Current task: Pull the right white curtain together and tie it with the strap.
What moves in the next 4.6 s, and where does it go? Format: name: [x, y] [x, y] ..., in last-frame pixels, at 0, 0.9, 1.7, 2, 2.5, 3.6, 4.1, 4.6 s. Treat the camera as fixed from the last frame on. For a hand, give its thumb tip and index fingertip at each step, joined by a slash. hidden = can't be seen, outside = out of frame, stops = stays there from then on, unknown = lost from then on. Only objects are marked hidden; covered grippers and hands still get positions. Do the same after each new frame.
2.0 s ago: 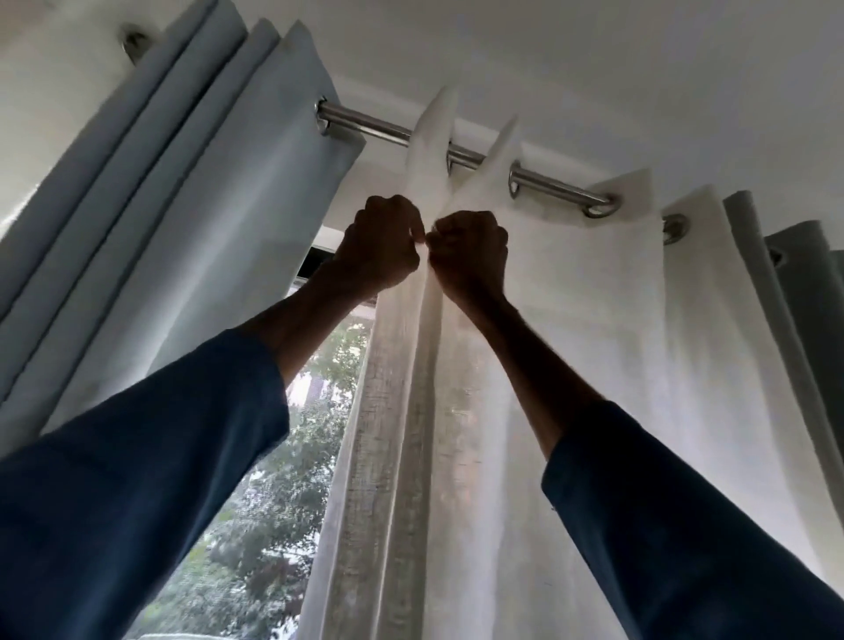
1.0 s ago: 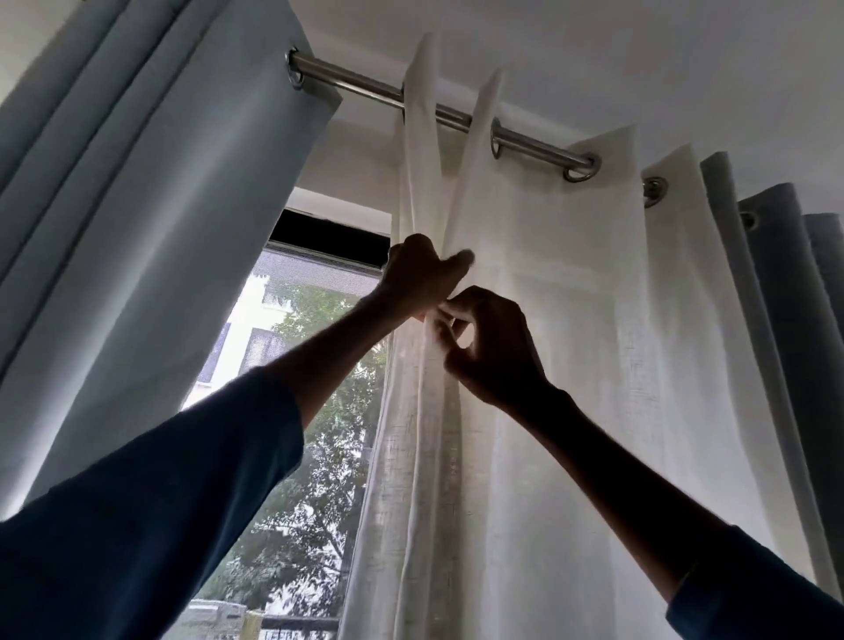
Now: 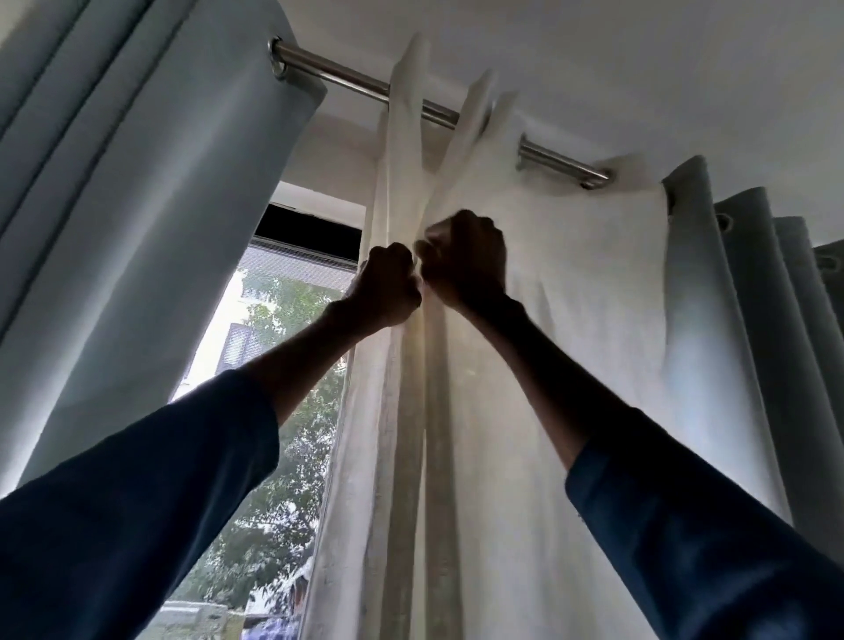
sheer white curtain: [481, 396] [496, 453] [481, 391] [433, 392] [431, 417] [444, 483] [431, 590] outside
left hand: [412, 279]/[401, 287] [444, 256]/[412, 289] [427, 277]/[400, 279] [434, 278]/[411, 281] [441, 336]/[418, 329] [456, 401]/[434, 366] [436, 489]/[420, 450] outside/[395, 615]
right hand: [429, 247]/[453, 263] [418, 325]/[417, 325] [547, 308]/[553, 323] [431, 268]/[441, 284] [444, 340]/[460, 374] [459, 409]/[480, 426] [446, 467]/[414, 469] outside

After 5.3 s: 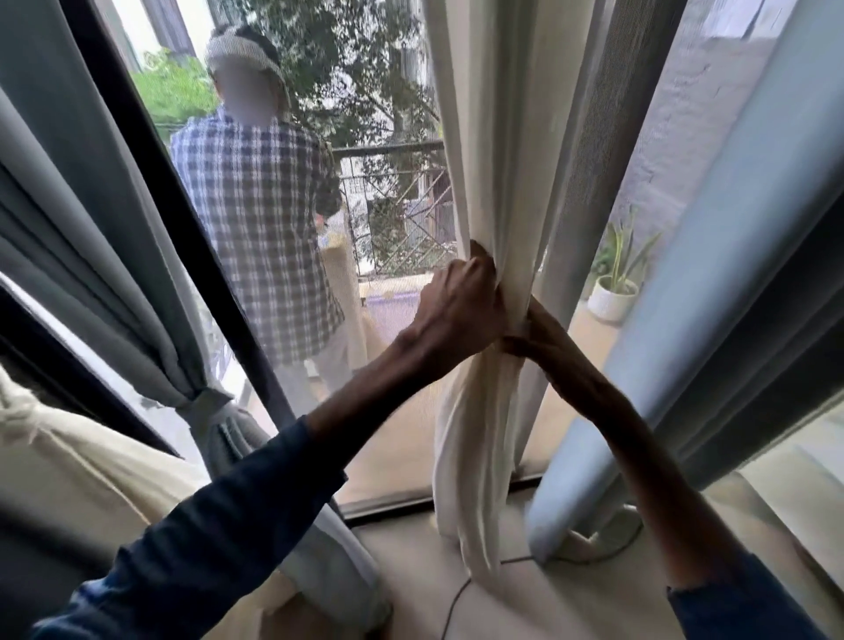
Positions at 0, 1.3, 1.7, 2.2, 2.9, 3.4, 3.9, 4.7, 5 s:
sheer white curtain: [508, 224] [445, 248] [452, 253] [448, 256] [446, 265] [444, 265] [439, 262] [437, 256] [446, 258]
white fabric strap: hidden hidden hidden [468, 385] [469, 447] [392, 418] [527, 362] [452, 401] [459, 385]
left hand: [499, 284]/[477, 253] [462, 286]/[451, 287] [462, 283]/[455, 290] [460, 305]/[450, 311] [445, 307]/[435, 301] [439, 319]/[422, 324] [441, 326]/[423, 329] [427, 336]/[424, 338] [434, 336]/[431, 336]
right hand: [494, 345]/[494, 293] [505, 350]/[504, 322] [460, 383]/[470, 367] [463, 384]/[472, 370] [452, 412]/[439, 419] [390, 413]/[390, 417] [540, 351]/[516, 352] [455, 388]/[459, 388] [445, 388]/[468, 375]

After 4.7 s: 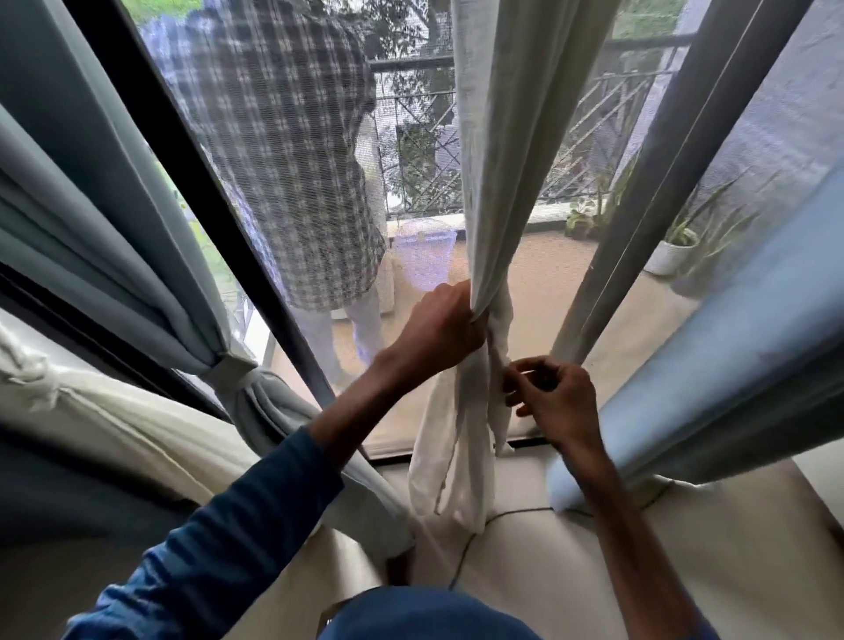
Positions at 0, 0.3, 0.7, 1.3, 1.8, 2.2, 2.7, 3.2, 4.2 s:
sheer white curtain: [498, 211] [510, 214] [505, 209] [510, 206] [517, 200] [511, 200] [516, 216] [525, 223] [523, 231]
white fabric strap: [501, 385] [510, 366] [507, 357] [562, 340] [511, 317] [510, 341] [447, 373] [477, 395] [489, 381]
left hand: [478, 310]/[476, 313] [487, 310]/[484, 312] [484, 309]/[484, 311] [491, 302]/[487, 310] [488, 313]/[480, 318] [491, 306]/[488, 306] [499, 350]/[451, 353] [476, 384]/[466, 396] [503, 376]/[458, 387]
right hand: [506, 371]/[511, 371] [494, 369]/[522, 354] [492, 366]/[511, 346] [549, 344]/[559, 325] [511, 328]/[518, 330] [516, 321]/[488, 330] [482, 372]/[481, 351] [482, 356]/[504, 360] [505, 368]/[507, 375]

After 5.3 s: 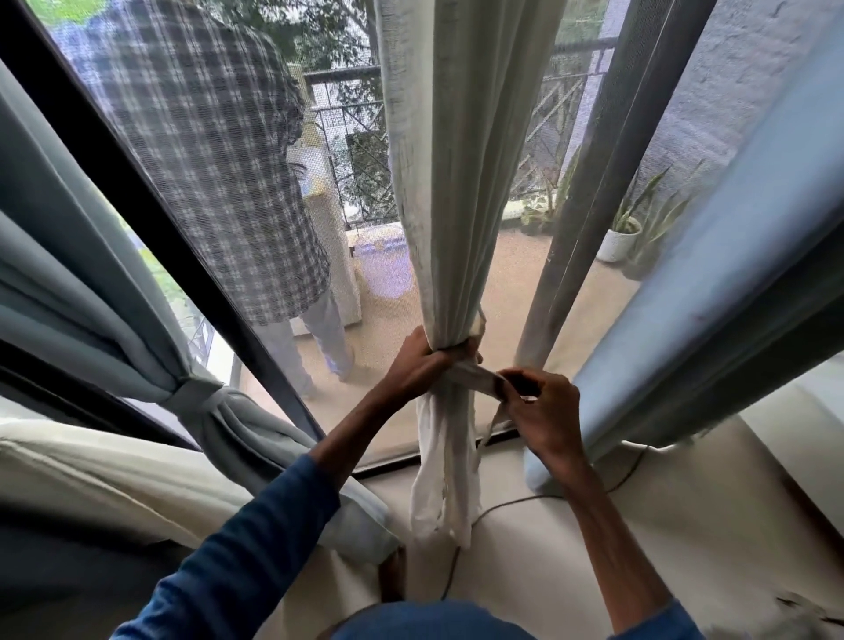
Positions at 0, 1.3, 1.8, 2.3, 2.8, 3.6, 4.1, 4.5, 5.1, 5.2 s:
sheer white curtain: [452, 238] [482, 230] [473, 230] [472, 233] [477, 233] [451, 226] [452, 219] [439, 222] [445, 229] [444, 229]
white fabric strap: [483, 381] [470, 384] [455, 393] [464, 372] [456, 410] [437, 417] [464, 388] [482, 380] [491, 389] [484, 374]
left hand: [470, 348]/[471, 351] [474, 389]/[451, 380] [470, 387]/[422, 385] [446, 381]/[435, 380] [464, 382]/[459, 392] [459, 351]/[432, 366] [460, 351]/[431, 360] [461, 346]/[437, 349] [469, 351]/[439, 354] [468, 352]/[439, 354]
right hand: [500, 380]/[497, 375] [462, 380]/[461, 374] [449, 408]/[448, 402] [468, 385]/[474, 393] [467, 389]/[476, 399] [409, 441]/[434, 367] [472, 395]/[451, 363] [500, 404]/[479, 360] [478, 389]/[484, 368] [499, 375]/[497, 364]

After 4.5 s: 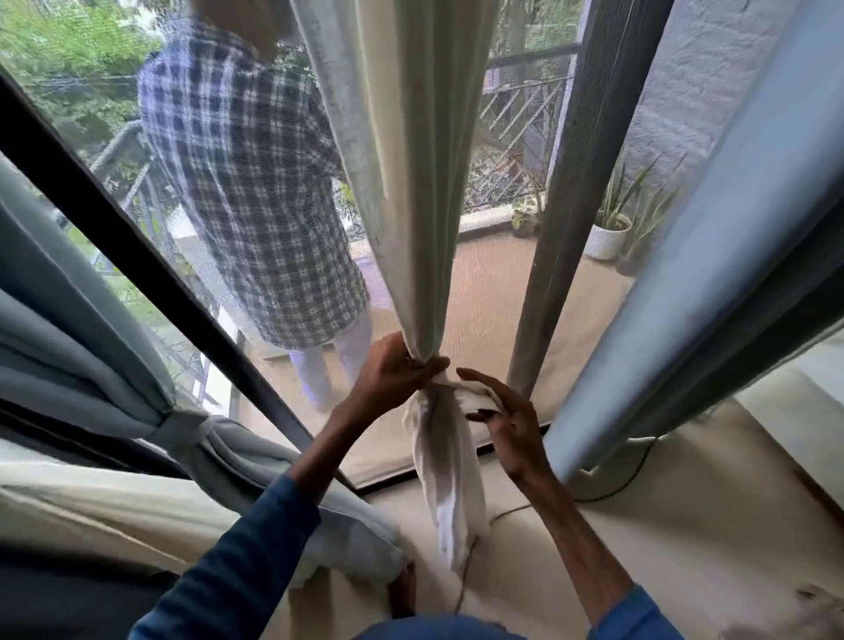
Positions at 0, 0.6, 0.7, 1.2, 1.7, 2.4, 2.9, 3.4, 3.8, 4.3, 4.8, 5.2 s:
sheer white curtain: [415, 238] [422, 244] [420, 245] [423, 244] [403, 245] [418, 243] [418, 235] [414, 236] [412, 232] [425, 229] [440, 214] [446, 213]
white fabric strap: [468, 392] [477, 401] [469, 386] [460, 400] [455, 382] [433, 375] [435, 369] [433, 373] [432, 367] [437, 362] [453, 367] [450, 335]
left hand: [445, 358]/[422, 363] [453, 363]/[425, 367] [453, 365]/[425, 368] [447, 370]/[453, 374] [426, 374]/[425, 378] [432, 378]/[431, 385] [432, 368]/[435, 380] [427, 364]/[421, 388] [426, 357]/[421, 381] [450, 351]/[447, 369] [442, 359]/[443, 376] [452, 322]/[437, 345]
right hand: [487, 416]/[463, 372] [463, 402]/[469, 380] [484, 386]/[482, 375] [472, 401]/[476, 394] [481, 373]/[484, 361] [450, 372]/[442, 360] [450, 370]/[439, 352] [443, 377]/[442, 359] [439, 362]/[431, 350] [448, 357]/[448, 351] [458, 377]/[450, 356] [484, 351]/[470, 340]

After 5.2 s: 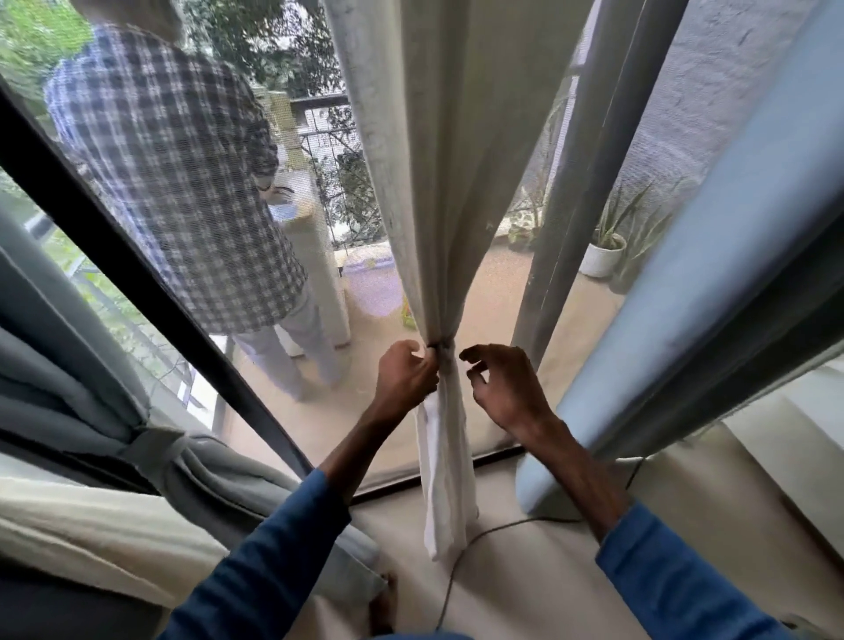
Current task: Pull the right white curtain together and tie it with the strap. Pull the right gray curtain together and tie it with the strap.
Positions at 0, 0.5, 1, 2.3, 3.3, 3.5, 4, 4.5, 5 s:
white fabric strap: [442, 354] [440, 384] hidden hidden hidden hidden hidden hidden hidden
gray eyelet curtain: [719, 277] [719, 277] [719, 277] hidden hidden hidden hidden hidden outside
left hand: [444, 341]/[428, 363] [542, 289]/[546, 278] outside unknown
right hand: [476, 371]/[462, 359] [600, 302]/[588, 299] outside unknown

